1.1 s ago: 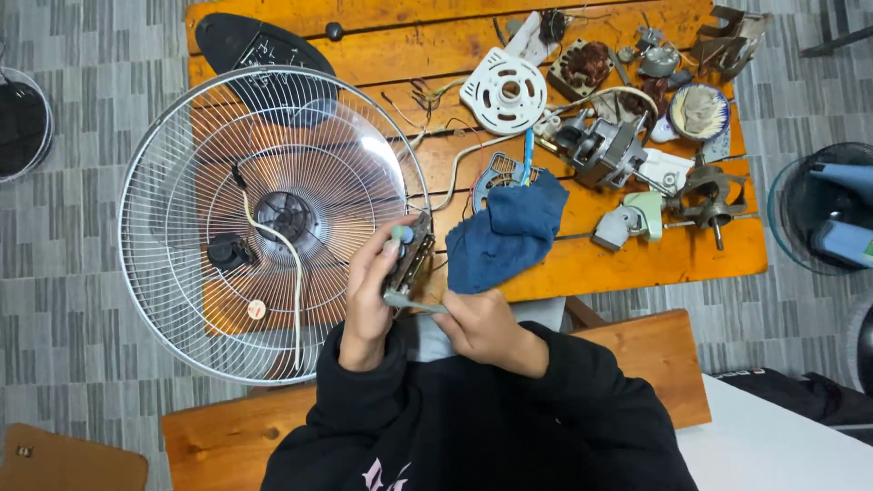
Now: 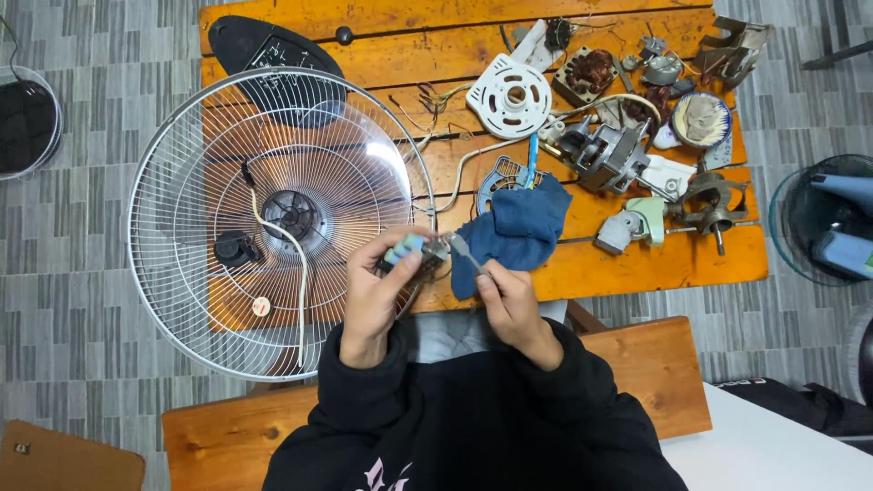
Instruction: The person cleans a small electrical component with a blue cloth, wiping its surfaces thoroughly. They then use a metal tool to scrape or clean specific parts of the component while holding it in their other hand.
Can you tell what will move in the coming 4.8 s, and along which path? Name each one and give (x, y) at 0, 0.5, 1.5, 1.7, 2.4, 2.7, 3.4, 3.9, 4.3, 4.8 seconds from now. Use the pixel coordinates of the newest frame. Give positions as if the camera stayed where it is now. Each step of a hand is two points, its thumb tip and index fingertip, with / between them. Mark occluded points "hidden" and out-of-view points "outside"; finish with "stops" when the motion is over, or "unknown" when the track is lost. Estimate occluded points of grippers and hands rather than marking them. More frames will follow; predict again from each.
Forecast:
push-button fan switch: (412, 256) (406, 278) (402, 272) (402, 277) (381, 285) (375, 283) (374, 286) (379, 283) (381, 281) (389, 249)
gray toothbrush-like cleaning tool: (472, 259) (464, 289) (436, 299) (446, 277) (422, 305) (432, 282) (425, 299) (430, 301) (433, 298) (520, 244)
left hand: (426, 255)/(425, 248) (432, 281)/(418, 259) (398, 283)/(429, 238) (407, 293)/(431, 243) (385, 297)/(417, 249) (378, 299)/(404, 244) (376, 304)/(407, 250) (383, 300)/(413, 246) (387, 299)/(415, 244) (381, 254)/(390, 237)
right hand: (483, 274)/(482, 294) (480, 294)/(479, 323) (436, 306)/(441, 317) (447, 287)/(458, 303) (429, 310)/(439, 316) (437, 295)/(443, 304) (427, 312)/(434, 319) (430, 314)/(435, 322) (435, 311)/(442, 325) (519, 267)/(508, 288)

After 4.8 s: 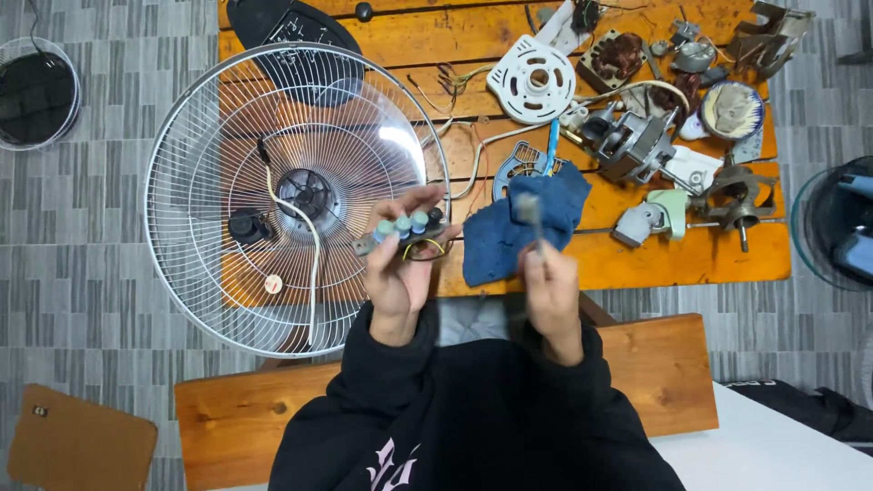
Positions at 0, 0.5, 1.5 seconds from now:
push-button fan switch: (402, 230) (415, 249) (387, 264)
gray toothbrush-like cleaning tool: (535, 230) (469, 253) (452, 274)
left hand: (394, 235)/(404, 218) (388, 250)/(426, 227) (384, 268)/(393, 250)
right hand: (533, 254)/(520, 275) (485, 278)/(468, 293) (470, 292)/(466, 324)

